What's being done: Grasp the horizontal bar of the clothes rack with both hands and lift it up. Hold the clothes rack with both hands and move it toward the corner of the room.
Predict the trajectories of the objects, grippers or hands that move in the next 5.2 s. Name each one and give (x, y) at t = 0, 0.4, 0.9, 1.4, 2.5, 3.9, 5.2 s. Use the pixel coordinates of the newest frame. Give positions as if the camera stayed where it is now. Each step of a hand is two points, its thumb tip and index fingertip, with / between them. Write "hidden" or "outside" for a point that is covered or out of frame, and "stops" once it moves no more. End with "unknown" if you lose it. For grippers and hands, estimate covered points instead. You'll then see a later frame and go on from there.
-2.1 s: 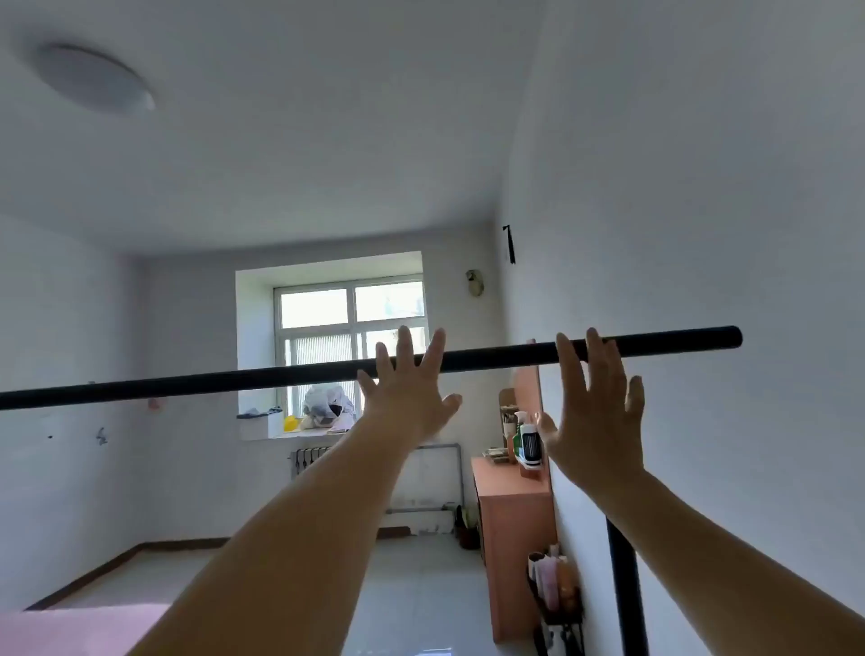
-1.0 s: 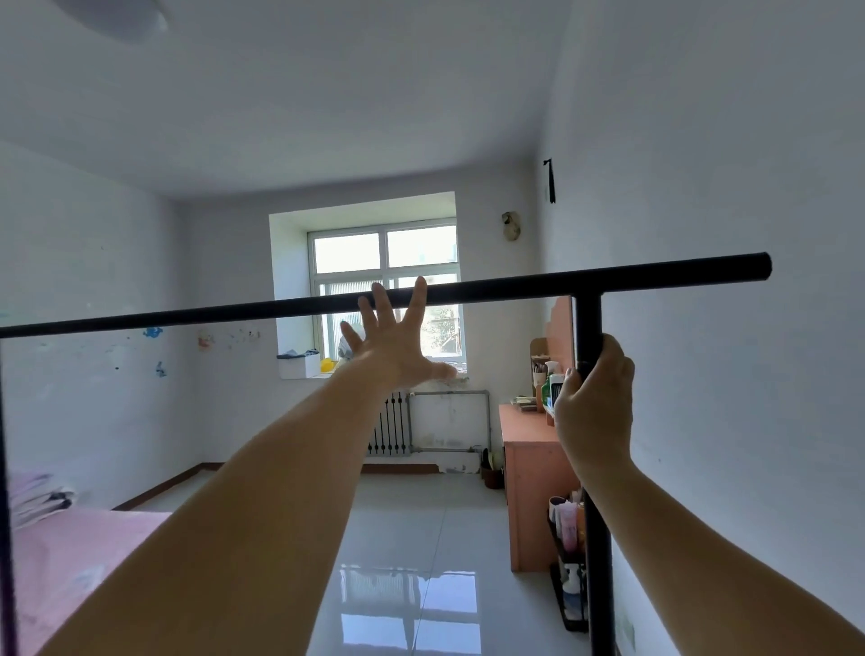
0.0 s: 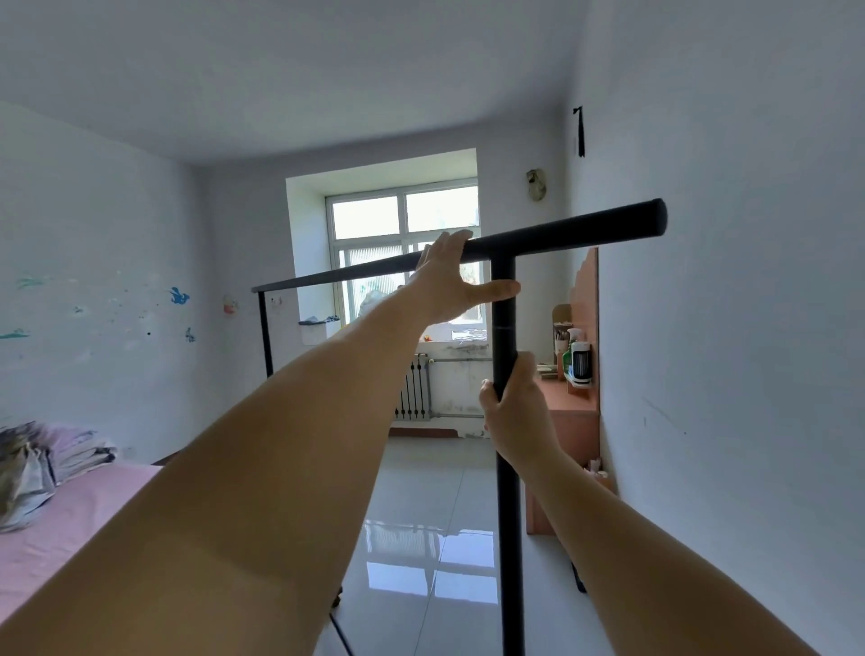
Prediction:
black wheeled clothes rack: (507, 480) (498, 462) (476, 425) (449, 388) (475, 347) (505, 339) (442, 331)
left hand: (512, 283)/(469, 233) (501, 287)/(473, 251) (479, 287)/(463, 259) (454, 289)/(446, 265) (472, 287)/(466, 269) (501, 285)/(493, 275) (438, 289)/(428, 278)
right hand: (485, 380)/(499, 369) (477, 373)/(490, 363) (463, 361)/(472, 350) (444, 348)/(448, 339) (464, 326)/(468, 320) (491, 320)/(495, 315) (430, 316)/(433, 311)

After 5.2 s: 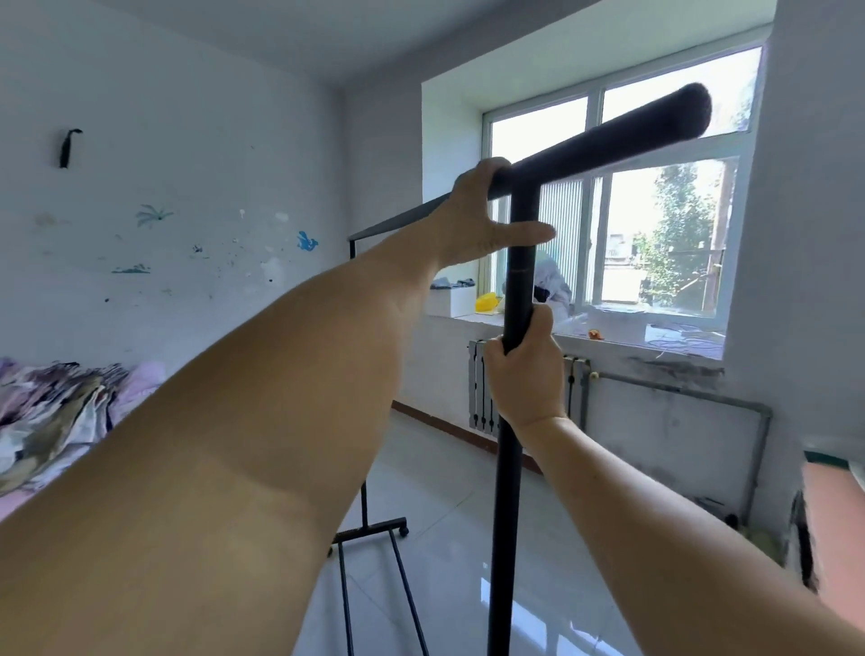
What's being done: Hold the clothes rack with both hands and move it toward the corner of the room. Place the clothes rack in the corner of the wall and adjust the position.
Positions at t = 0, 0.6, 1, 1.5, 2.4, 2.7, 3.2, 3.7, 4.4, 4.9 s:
black wheeled clothes rack: (510, 440) (462, 363) (446, 341) (442, 324) (420, 306) (409, 303) (390, 298) (374, 293) (353, 290) (359, 293)
left hand: (545, 228)/(515, 178) (480, 240)/(456, 203) (462, 242)/(439, 214) (452, 245)/(433, 220) (426, 247)/(412, 230) (414, 247)/(401, 231) (394, 248)/(382, 233) (376, 249)/(367, 237) (356, 250)/(346, 241) (362, 249)/(351, 240)
right hand: (503, 339)/(516, 321) (454, 307)/(462, 296) (441, 296)/(447, 288) (434, 288)/(439, 281) (413, 281)/(417, 277) (403, 279)/(406, 276) (383, 277)/(387, 273) (366, 274)/(370, 271) (344, 268)/(351, 271) (353, 281)/(357, 279)

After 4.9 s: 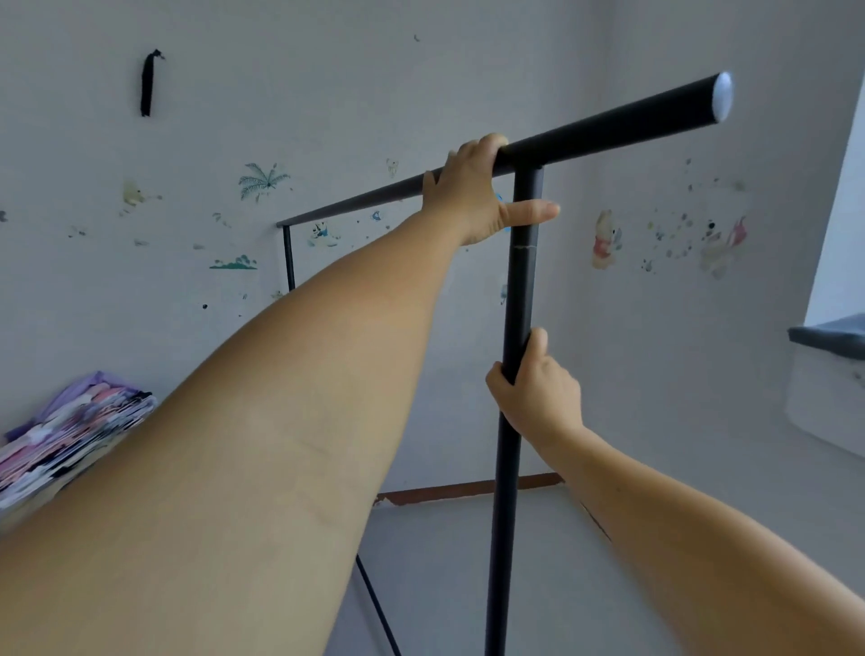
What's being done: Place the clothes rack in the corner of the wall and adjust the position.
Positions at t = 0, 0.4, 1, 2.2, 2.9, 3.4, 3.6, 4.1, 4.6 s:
black wheeled clothes rack: (510, 433) (587, 388) (627, 347) (654, 312) (635, 295) (613, 293) (606, 291) (603, 309) (598, 327)
left hand: (559, 206)/(512, 162) (626, 214)/(580, 176) (653, 218)/(613, 187) (669, 221)/(639, 202) (638, 227)/(621, 202) (616, 230)/(599, 206) (604, 242)/(595, 218) (609, 294)/(601, 283) (602, 312)/(597, 305)
right hand: (500, 361)/(517, 354) (573, 338)/(588, 328) (614, 312)/(628, 304) (641, 288)/(648, 288) (623, 314)/(628, 309) (603, 308)/(608, 302) (596, 305)/(601, 301) (599, 322)/(600, 317) (594, 343)/(595, 336)

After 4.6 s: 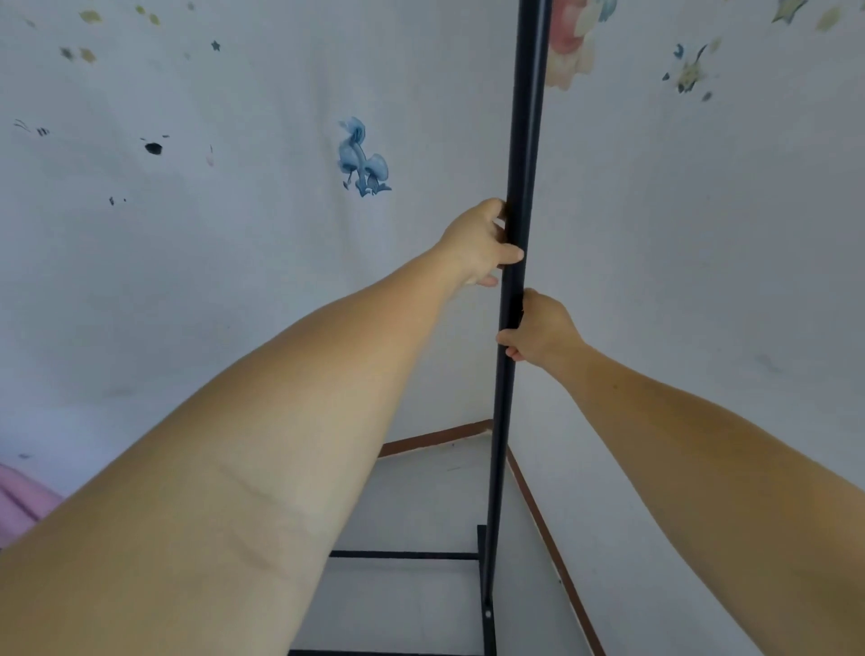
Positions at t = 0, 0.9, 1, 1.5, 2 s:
black wheeled clothes rack: (512, 291) (472, 228) (471, 223) (492, 203) (488, 199)
left hand: (522, 256)/(514, 224) (473, 188)/(470, 175) (472, 184)/(468, 171) (492, 167)/(489, 158) (488, 161)/(485, 155)
right hand: (498, 336)/(508, 308) (466, 258)/(468, 243) (466, 253)/(468, 239) (484, 233)/(488, 219) (485, 227)/(486, 215)

